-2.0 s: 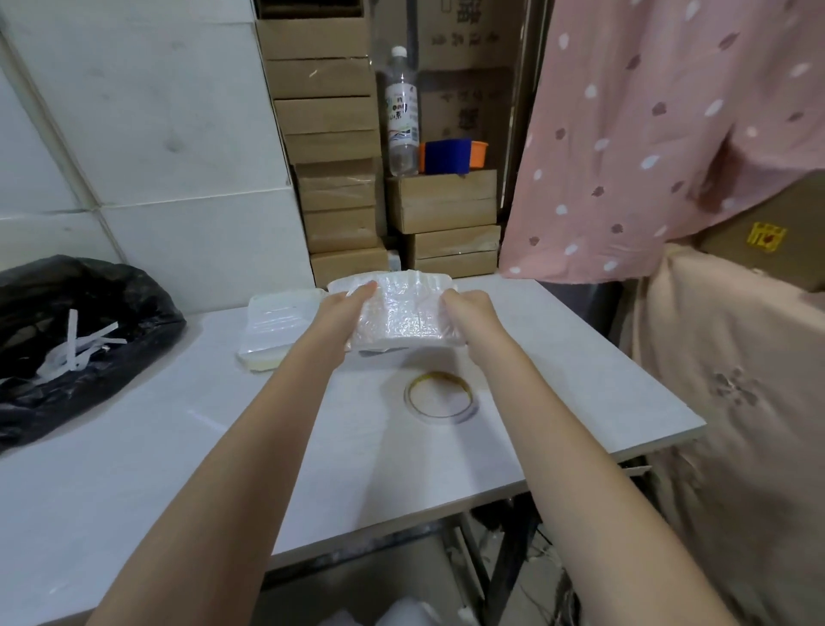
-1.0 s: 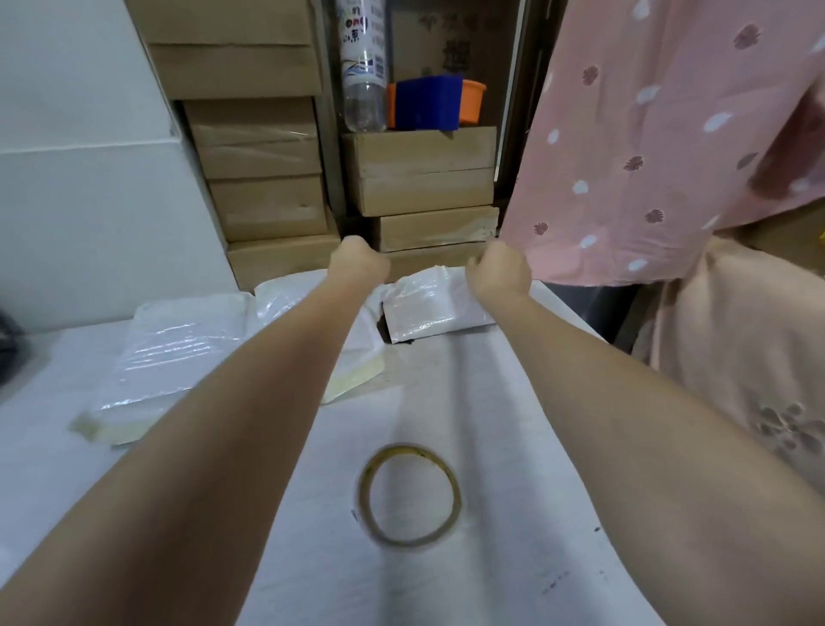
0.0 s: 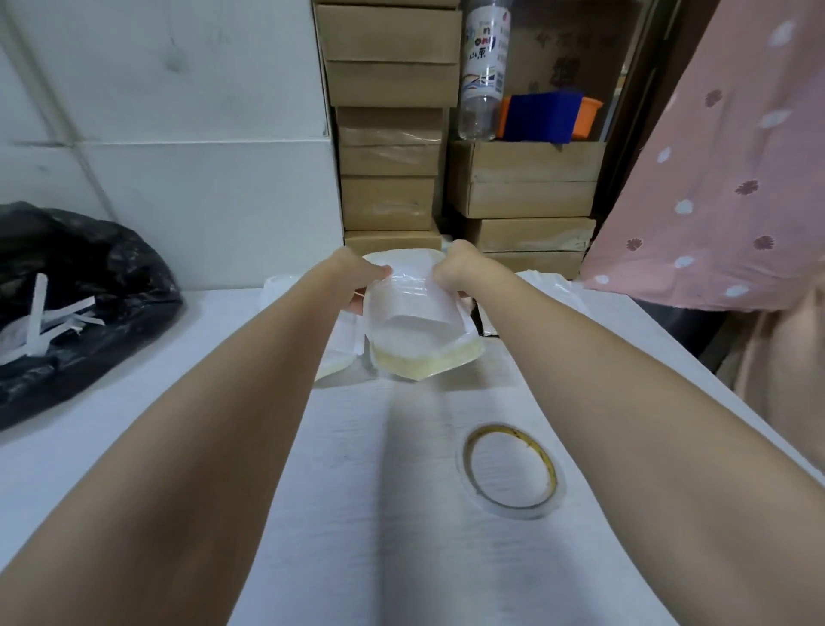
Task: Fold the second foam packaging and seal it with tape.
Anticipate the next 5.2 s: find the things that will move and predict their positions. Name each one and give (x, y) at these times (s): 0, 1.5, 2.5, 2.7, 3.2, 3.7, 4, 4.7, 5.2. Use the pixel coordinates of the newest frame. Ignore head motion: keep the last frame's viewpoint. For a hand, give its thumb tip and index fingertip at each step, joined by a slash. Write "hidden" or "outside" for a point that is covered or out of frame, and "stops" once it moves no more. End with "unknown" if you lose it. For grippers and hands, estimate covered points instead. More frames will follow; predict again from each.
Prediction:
white foam pouch with yellowish flap: (418, 314) (315, 618) (300, 511) (312, 489) (324, 491) (299, 515) (291, 503) (312, 528) (311, 532)
left hand: (392, 270)/(371, 283) (207, 603)/(300, 518) (265, 452)/(278, 483) (263, 423)/(261, 474) (288, 426)/(273, 462) (291, 432)/(267, 477) (362, 556)/(353, 471) (349, 538)/(339, 449) (306, 623)/(310, 485)
right hand: (438, 271)/(449, 265) (426, 569)/(375, 509) (388, 458)/(417, 512) (396, 436)/(408, 478) (390, 438)/(423, 403) (347, 528)/(330, 449) (355, 525)/(328, 442) (402, 613)/(354, 469) (388, 571)/(344, 478)

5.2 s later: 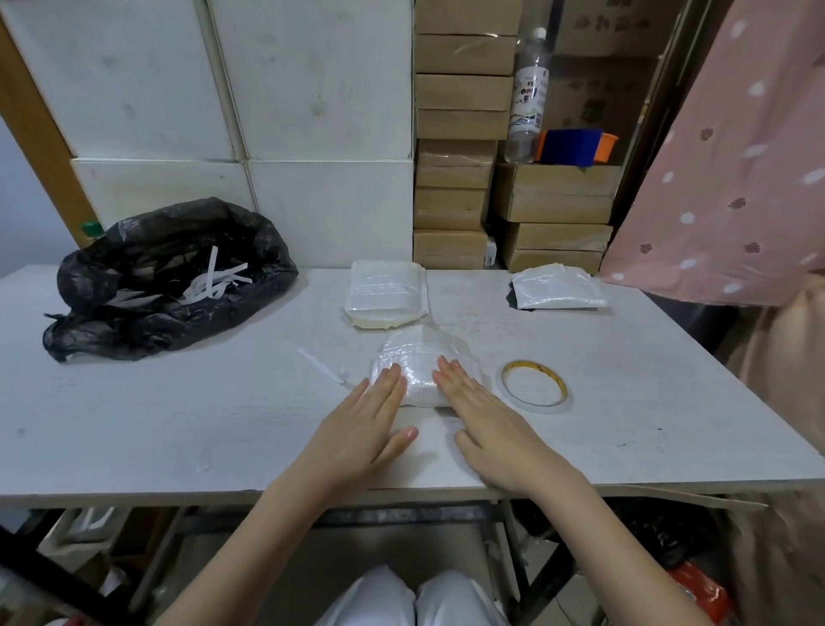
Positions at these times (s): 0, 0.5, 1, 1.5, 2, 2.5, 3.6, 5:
white tape roll with yellow core: (534, 386) (534, 386) (534, 386) (534, 386) (534, 386) (534, 386) (534, 386) (451, 315)
left hand: (417, 421)/(406, 373) (430, 378)/(416, 319) (429, 369)/(420, 333) (417, 364)/(409, 336) (401, 368)/(413, 353) (393, 399)/(400, 357) (417, 398)/(403, 351) (424, 377)/(428, 360)
right hand: (455, 421)/(430, 364) (436, 375)/(435, 310) (437, 388)/(462, 343) (438, 379)/(456, 332) (480, 375)/(459, 361) (480, 375)/(483, 336) (423, 405)/(426, 351) (458, 324)/(445, 307)

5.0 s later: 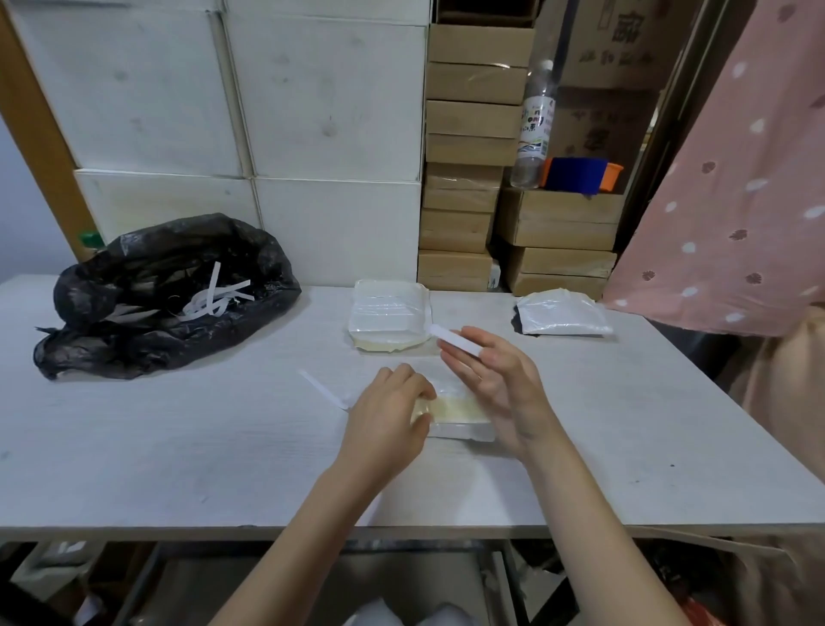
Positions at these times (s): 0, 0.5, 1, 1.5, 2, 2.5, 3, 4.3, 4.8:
white foam pouch with yellowish flap: (445, 408) (402, 408) stops
white tape roll with yellow core: (464, 345) (447, 366) (446, 369) (463, 365) (453, 384) (447, 383) (433, 386) (454, 371) (472, 387)
left hand: (433, 406)/(436, 388) (403, 364)/(409, 354) (402, 371)/(401, 377) (391, 372)/(393, 384) (389, 391)/(383, 398) (388, 389)/(382, 396) (388, 398)/(379, 405) (410, 391)/(408, 399) (400, 400)/(405, 399)
right hand: (473, 355)/(456, 335) (440, 383)/(450, 347) (410, 394)/(447, 343) (417, 373)/(481, 340) (407, 399)/(469, 353) (398, 396)/(465, 355) (391, 401)/(458, 359) (409, 388)/(472, 331) (430, 402)/(498, 354)

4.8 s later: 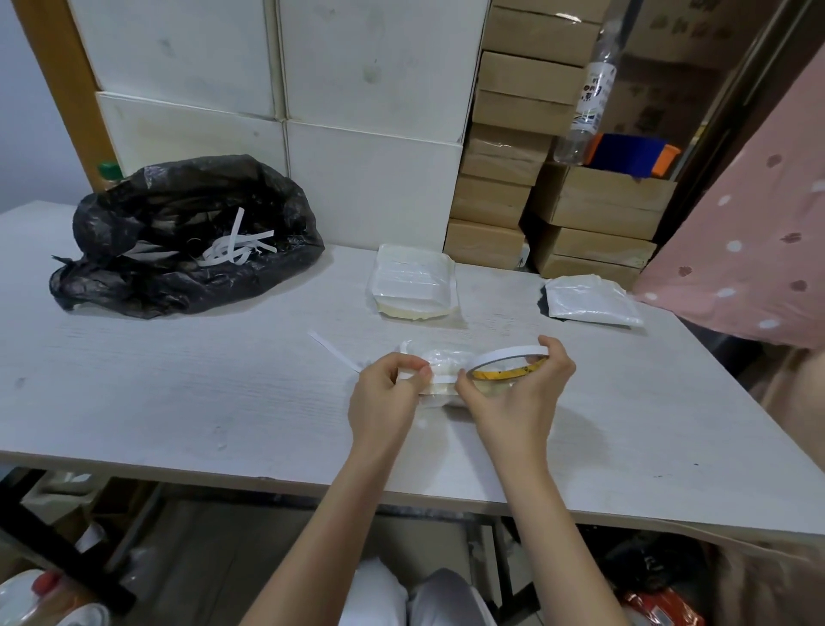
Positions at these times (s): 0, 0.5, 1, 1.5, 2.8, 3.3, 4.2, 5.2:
white foam pouch with yellowish flap: (441, 374) (441, 374) (463, 379) (470, 377) (466, 376) (462, 374) (460, 374) (470, 371)
white tape roll with yellow core: (508, 364) (526, 348) (536, 379) (542, 377) (545, 394) (540, 396) (560, 390) (582, 407)
left hand: (427, 370)/(433, 369) (428, 368)/(428, 371) (434, 358)/(438, 367) (448, 377)/(475, 370) (488, 420)/(488, 392) (488, 425)/(480, 394) (483, 417)/(484, 383) (507, 371)/(503, 362)
right hand: (458, 375)/(534, 333) (477, 356)/(557, 307) (487, 378)/(558, 353) (502, 361)/(560, 356) (515, 391)/(513, 376) (509, 385)/(501, 377) (535, 390)/(534, 383) (520, 371)/(509, 375)

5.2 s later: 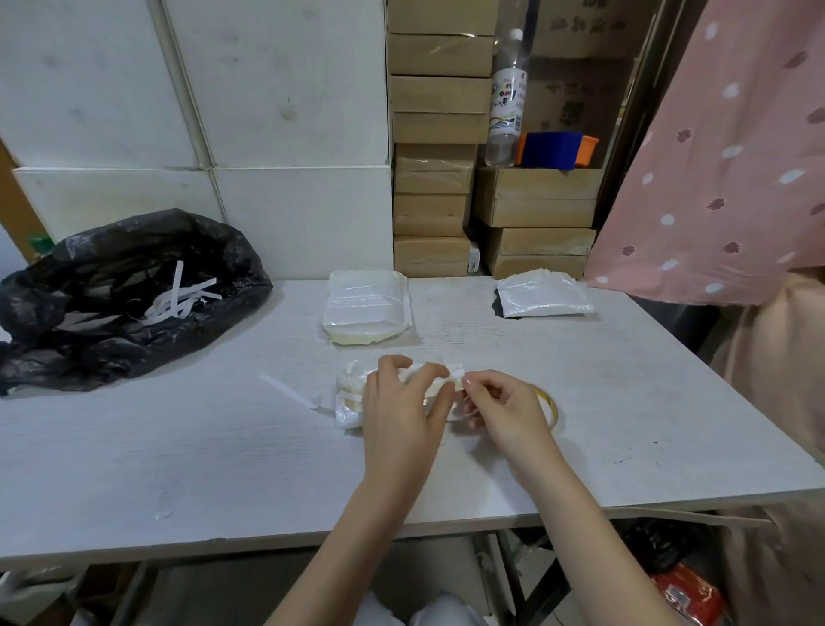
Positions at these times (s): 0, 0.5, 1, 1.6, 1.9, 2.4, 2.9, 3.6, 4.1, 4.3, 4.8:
left hand: (450, 383)/(447, 375) (454, 370)/(457, 372) (454, 366)/(450, 373) (446, 363)/(442, 368) (447, 370)/(437, 376) (434, 369)/(430, 377) (457, 380)/(453, 372) (441, 366)/(443, 375) (440, 370)/(437, 380) (441, 373)/(442, 382) (448, 391)/(451, 400)

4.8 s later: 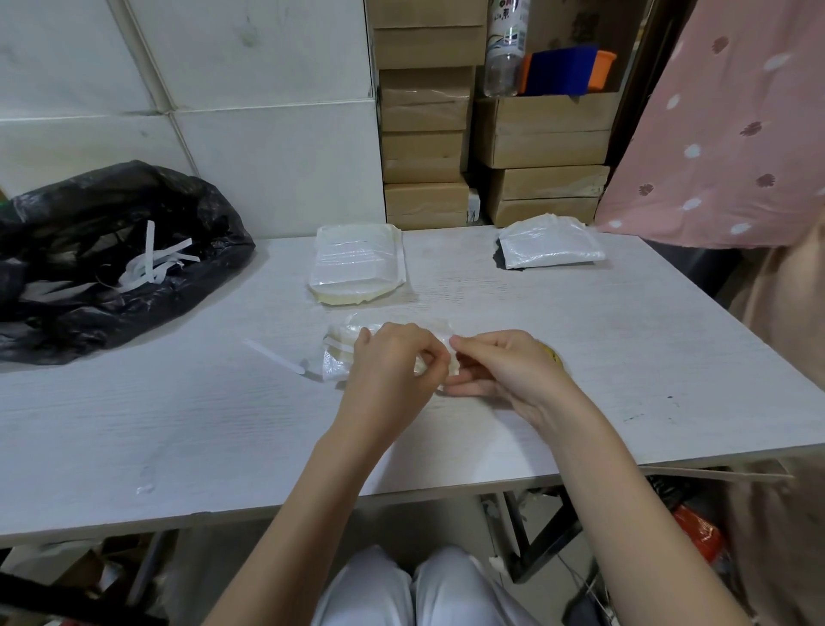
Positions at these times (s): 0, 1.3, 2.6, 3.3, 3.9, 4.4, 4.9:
white foam pouch with yellowish flap: (391, 354) (397, 351) (410, 347) (401, 345) (393, 346) (400, 345) (399, 344)
white tape backing strip: hidden hidden (410, 325) (329, 345) (273, 359) (266, 358) (258, 356)
left hand: (443, 351)/(446, 360) (442, 375)/(437, 384) (399, 312)/(413, 319) (245, 304)/(243, 307) (222, 323)/(238, 338) (317, 336)/(301, 272) (357, 300)/(350, 325)
right hand: (445, 341)/(449, 362) (445, 370)/(436, 386) (457, 355)/(436, 338) (408, 342)/(436, 340) (395, 370)/(411, 333) (422, 356)/(418, 318) (433, 305)/(449, 322)

